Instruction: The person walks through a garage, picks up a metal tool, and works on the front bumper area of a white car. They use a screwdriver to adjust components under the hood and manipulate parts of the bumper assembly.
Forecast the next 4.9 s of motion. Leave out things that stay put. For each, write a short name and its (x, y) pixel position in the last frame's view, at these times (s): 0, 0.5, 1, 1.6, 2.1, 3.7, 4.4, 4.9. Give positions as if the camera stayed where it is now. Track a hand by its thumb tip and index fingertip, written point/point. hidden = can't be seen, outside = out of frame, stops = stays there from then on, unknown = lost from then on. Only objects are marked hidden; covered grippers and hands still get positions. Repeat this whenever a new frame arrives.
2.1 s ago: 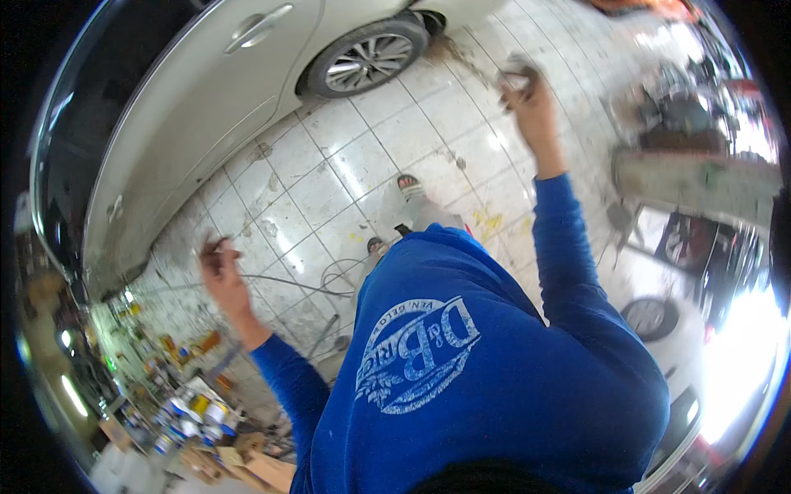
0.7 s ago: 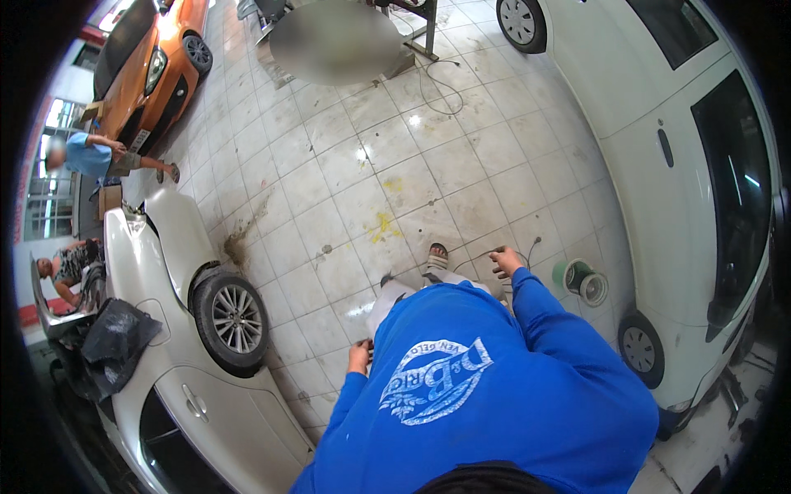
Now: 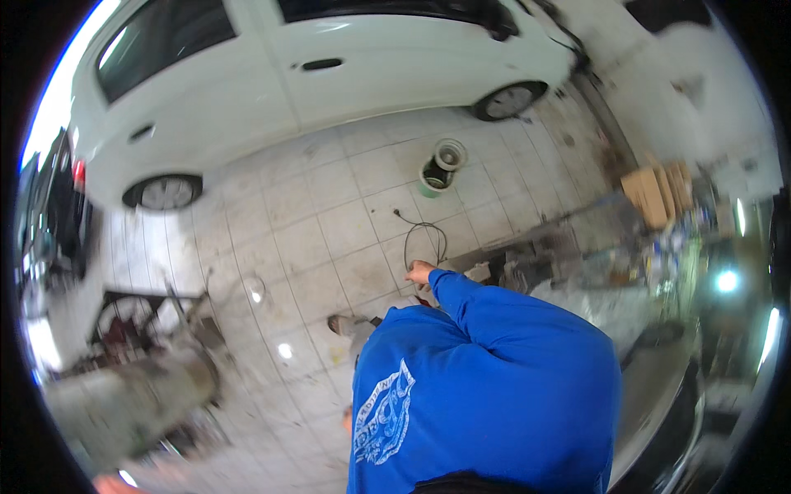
left hand: (344, 404)/(347, 403) (240, 348)/(243, 346) (252, 351)/(258, 354) (176, 295)/(186, 298) (116, 261)/(124, 266) (53, 201)/(57, 204) (44, 199)/(47, 204) (55, 175)/(56, 181)
right hand: (405, 278)/(409, 270) (398, 282)/(405, 289) (315, 201)/(322, 202) (209, 181)/(219, 183) (148, 172)/(154, 174) (76, 189)/(81, 190) (64, 181)/(66, 184) (85, 147)/(86, 149)

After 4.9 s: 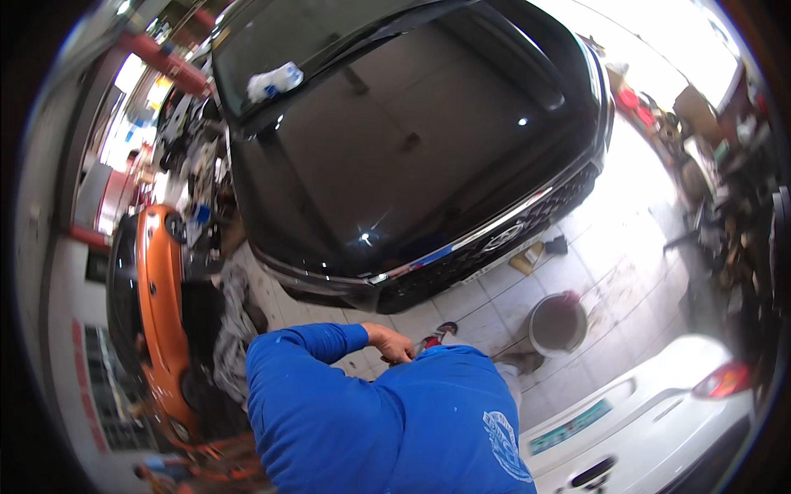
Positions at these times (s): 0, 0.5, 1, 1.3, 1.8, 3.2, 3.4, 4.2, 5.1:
left hand: (412, 370)/(404, 372) (465, 362)/(467, 360) (473, 311)/(474, 309) (552, 236)/(552, 238) (674, 213)/(669, 212) (748, 243)/(746, 240) (717, 244)/(714, 245) (749, 229)/(745, 229) (744, 257)/(739, 259)
right hand: (510, 423)/(505, 425) (590, 347)/(586, 350) (618, 362)/(613, 364) (644, 348)/(638, 348) (706, 289)/(703, 287) (727, 339)/(722, 339) (732, 354)/(725, 357) (749, 316)/(743, 324) unknown

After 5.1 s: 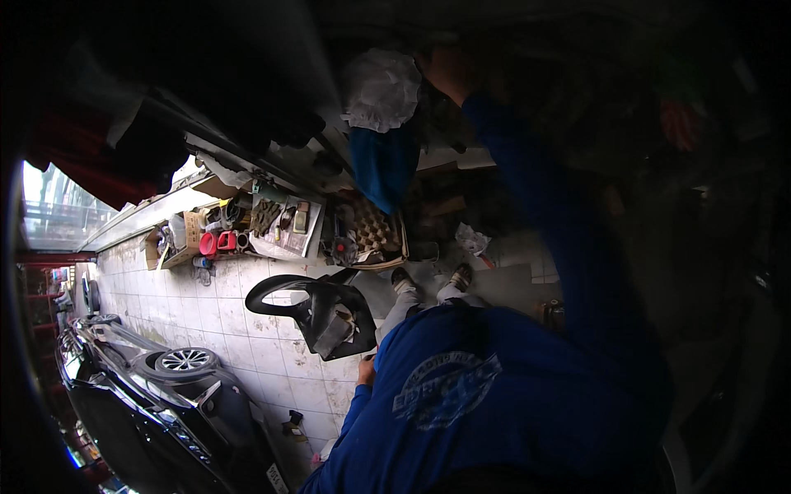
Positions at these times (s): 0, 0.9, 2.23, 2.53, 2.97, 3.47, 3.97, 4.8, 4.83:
metal clamp tool with red-tipped handle: hidden hidden (430, 372) (408, 447) outside outside outside outside outside
left hand: (376, 353)/(376, 353) (342, 313)/(344, 312) (439, 374)/(437, 366) (413, 444)/(411, 439) outside outside outside outside outside
right hand: (411, 54)/(430, 59) (439, 41)/(460, 40) (489, 272)/(492, 260) (459, 273)/(468, 274) (409, 327)/(408, 318) (300, 373)/(307, 366) (293, 436)/(295, 426) outside/(299, 491) outside/(302, 493)

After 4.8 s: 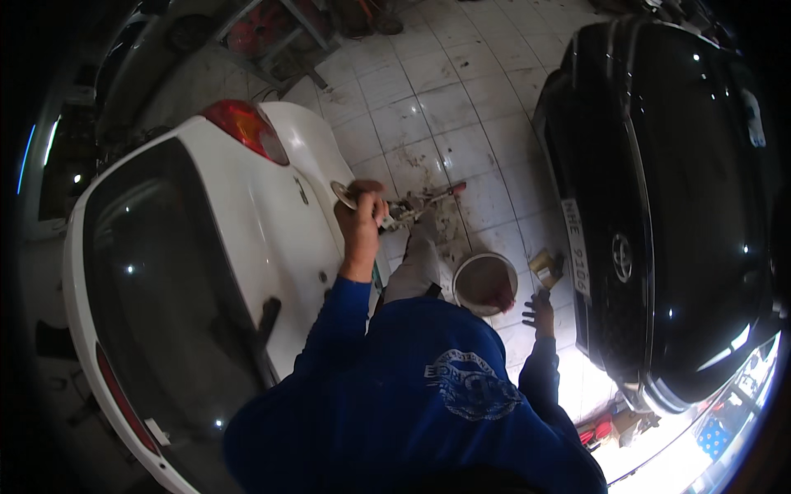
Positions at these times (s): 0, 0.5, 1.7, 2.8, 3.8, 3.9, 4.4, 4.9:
metal clamp tool with red-tipped handle: (400, 211) (348, 76) (214, 50) (149, 118) (139, 101) (140, 95) (147, 73) (163, 51)
left hand: (373, 191)/(378, 191) (338, 72)/(348, 71) (208, 58)/(211, 54) (139, 128)/(141, 127) (132, 106)/(133, 105) (135, 100)/(136, 98) (144, 75)/(145, 74) (158, 54)/(159, 52)
right hand: (534, 295)/(532, 296) (512, 237)/(506, 242) (369, 31)/(379, 36) (242, 82)/(251, 84) (195, 67)/(201, 69) (199, 72)/(204, 74) (203, 89)/(208, 92) (230, 45)/(236, 48)

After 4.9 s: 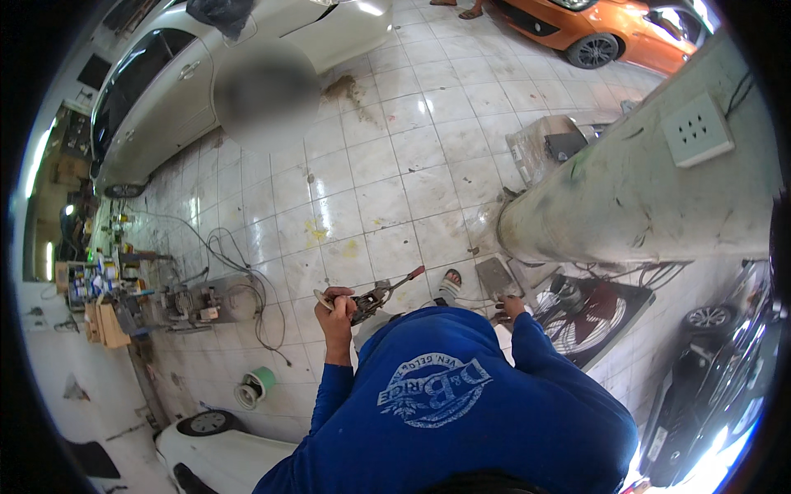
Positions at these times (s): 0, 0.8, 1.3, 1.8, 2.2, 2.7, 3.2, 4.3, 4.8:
metal clamp tool with red-tipped handle: (370, 301) hidden hidden (400, 286) (404, 271) (409, 253) (398, 193) (414, 122) (404, 145)
left hand: (342, 297)/(350, 296) (365, 294)/(372, 292) (361, 302)/(368, 301) (371, 278)/(379, 277) (378, 268)/(387, 266) (384, 239)/(395, 239) (381, 183)/(390, 184) (392, 124)/(399, 121) (385, 145)/(393, 144)
right hand: (498, 296)/(498, 299) (305, 441)/(289, 412) (323, 415)/(311, 382) (482, 267)/(480, 268) (514, 297)/(511, 301) (509, 277)/(504, 282) (508, 259)/(502, 265) (511, 149)/(510, 155) (485, 191)/(487, 196)

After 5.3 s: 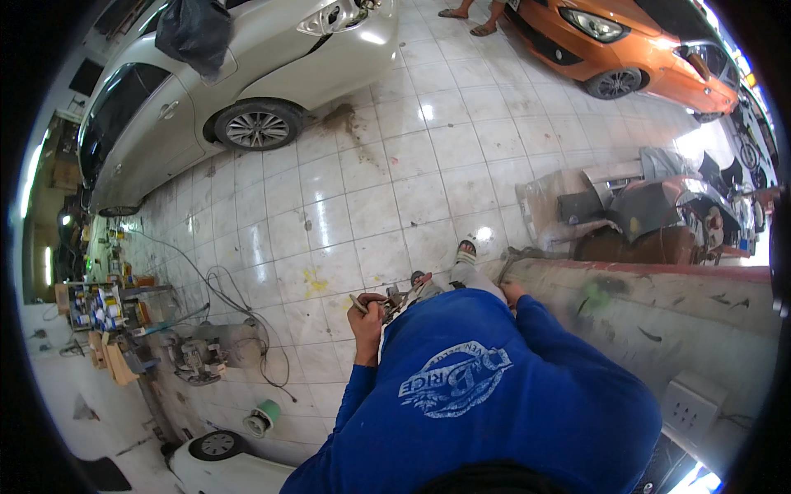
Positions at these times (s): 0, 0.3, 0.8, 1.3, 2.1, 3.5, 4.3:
metal clamp tool with red-tipped handle: (395, 300) (389, 293) (384, 278) (376, 271) (371, 212) (348, 75) (368, 48)
left hand: (373, 300)/(382, 299) (367, 294)/(375, 294) (365, 281)/(373, 281) (362, 275)/(370, 274) (346, 215)/(351, 211) (320, 73)/(324, 75) (349, 45)/(352, 48)
right hand: (494, 285)/(497, 289) (493, 271)/(495, 275) (498, 266)/(501, 269) (500, 259)/(502, 259) (501, 219)/(500, 225) (356, 18)/(362, 18) (355, 17)/(364, 15)

